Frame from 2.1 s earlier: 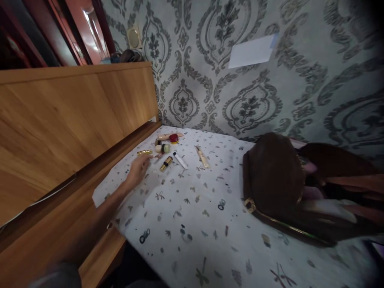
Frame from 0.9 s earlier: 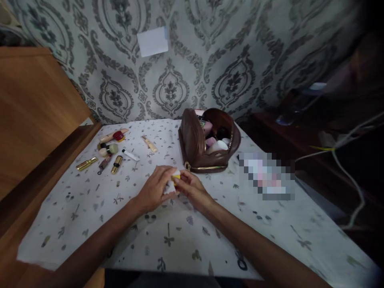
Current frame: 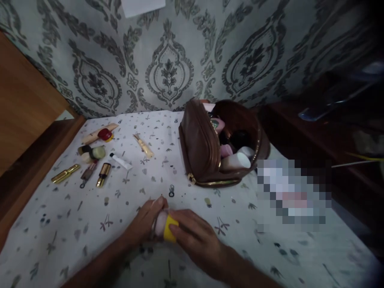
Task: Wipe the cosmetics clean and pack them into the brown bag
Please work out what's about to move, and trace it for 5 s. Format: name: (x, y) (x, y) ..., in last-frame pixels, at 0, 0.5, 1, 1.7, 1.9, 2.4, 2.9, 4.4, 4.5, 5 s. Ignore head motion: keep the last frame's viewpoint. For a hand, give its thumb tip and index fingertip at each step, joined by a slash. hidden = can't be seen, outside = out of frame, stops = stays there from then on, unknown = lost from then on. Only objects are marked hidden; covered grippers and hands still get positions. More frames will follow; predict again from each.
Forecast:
small jar with yellow lid: (166, 226) (173, 219) (178, 223) (182, 217) (188, 217) (268, 198) (248, 195) (245, 199) stops
white wipe: (156, 227) (160, 225) (173, 218) (235, 143) (236, 144) hidden hidden hidden hidden hidden
brown cosmetics bag: (221, 144) (221, 144) (221, 144) (221, 144) (221, 152) (218, 150) stops
left hand: (164, 201)/(168, 215) (164, 201)/(169, 213) (175, 220)/(178, 209) (232, 144)/(244, 143) (230, 152)/(236, 146) (222, 142)/(223, 143) (220, 145)/(217, 139) (216, 148)/(212, 141) (212, 147)/(211, 141) (211, 148)/(210, 146)
right hand: (181, 234)/(168, 226) (168, 228)/(169, 208) (174, 229)/(177, 221) (176, 225)/(181, 214) (180, 224)/(187, 215) (257, 211)/(258, 189) (239, 206)/(246, 189) (238, 206)/(242, 194) stops

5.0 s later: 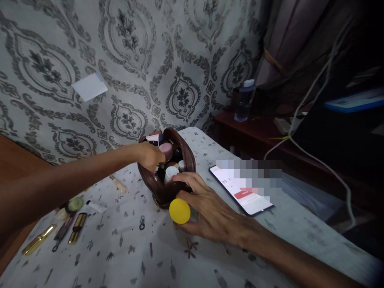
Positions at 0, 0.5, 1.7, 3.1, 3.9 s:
small jar with yellow lid: (180, 211) (178, 211) (181, 214) (163, 175) (165, 175)
bottle with white cap: (172, 172) (172, 172) (167, 172) (158, 163) (160, 163)
left hand: (151, 172)/(158, 169) (151, 164)/(154, 162) (167, 185)/(169, 178) (150, 172)/(158, 160) (151, 170)/(161, 161)
right hand: (177, 220)/(176, 207) (176, 221)/(173, 204) (177, 225)/(178, 211) (165, 185)/(166, 175) (169, 180)/(165, 176)

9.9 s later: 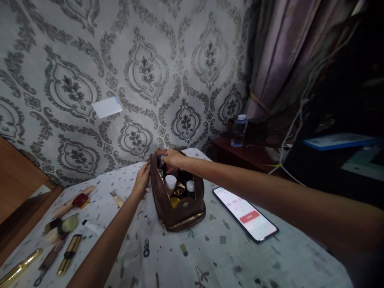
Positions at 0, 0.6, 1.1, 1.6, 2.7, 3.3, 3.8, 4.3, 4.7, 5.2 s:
white wipe: hidden (147, 186) (147, 179) (141, 188) (166, 206) (170, 214) (171, 210) (169, 212) (170, 223) (172, 226)
brown cosmetics bag: (176, 193) (177, 190) (177, 190) (177, 190) (177, 190) (178, 185) (177, 183) (174, 187) stops
bottle with white cap: (170, 182) (170, 182) (166, 180) (169, 182) (163, 176) stops
left hand: (152, 166)/(154, 161) (147, 174)/(149, 169) (154, 174)/(152, 168) (147, 185)/(146, 180) (168, 215)/(173, 207) (170, 227)/(179, 213) (172, 224)/(178, 211) (171, 230)/(178, 214) (171, 231)/(178, 212) (173, 233)/(179, 213)
right hand: (160, 160)/(162, 164) (170, 174)/(170, 175) (167, 186)/(160, 171) (177, 185)/(171, 182) (167, 181)/(164, 177) (203, 229)/(178, 221) (189, 218)/(176, 217) (177, 205)/(178, 208) (177, 208)/(180, 208) (175, 202)/(178, 205)

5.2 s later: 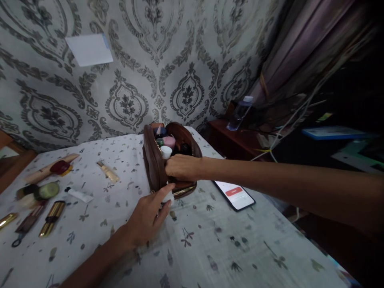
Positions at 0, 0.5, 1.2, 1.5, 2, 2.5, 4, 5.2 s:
white wipe: (169, 197) (165, 195) (147, 174) (144, 180) (154, 192) (156, 203) (154, 233) (104, 257)
beige cosmetic tube with silver cap: (109, 172) (109, 172) (109, 172) (109, 172) (109, 172) (109, 172) (159, 216) (143, 223)
left hand: (169, 203)/(176, 186) (165, 199)/(170, 181) (150, 174)/(150, 160) (147, 182)/(145, 167) (155, 197)/(157, 183) (157, 209)/(161, 194) (154, 233)/(164, 220) (105, 219)/(115, 236)
right hand: (171, 175)/(173, 178) (175, 161)/(176, 158) (170, 154)/(168, 159) (171, 164)/(177, 170) (174, 200)/(177, 193) (173, 191)/(173, 189) (184, 223)/(174, 220) (142, 240)/(148, 230)

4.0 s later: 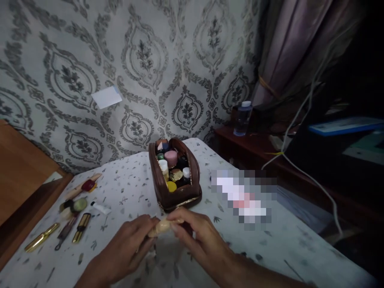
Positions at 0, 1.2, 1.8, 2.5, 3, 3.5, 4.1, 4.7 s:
white wipe: (154, 238) (115, 258) (114, 263) (113, 265) (112, 266) (134, 250) (139, 259) (111, 248)
beige cosmetic tube with silver cap: (164, 226) (143, 240) (131, 247) (131, 240) (126, 246) (128, 245) (126, 248) (130, 255)
left hand: (153, 238)/(162, 227) (115, 224)/(124, 242) (101, 229)/(121, 227) (120, 249)/(127, 245) (99, 282)/(113, 260) (124, 260)/(135, 246) (126, 265)/(137, 249) (97, 269)/(107, 256)
right hand: (171, 225)/(165, 224) (140, 240)/(149, 236) (128, 263)/(137, 266) (141, 251)/(138, 236) (142, 257)/(138, 253) (147, 256)/(142, 259) (146, 258)/(141, 261) (140, 267)/(138, 265)

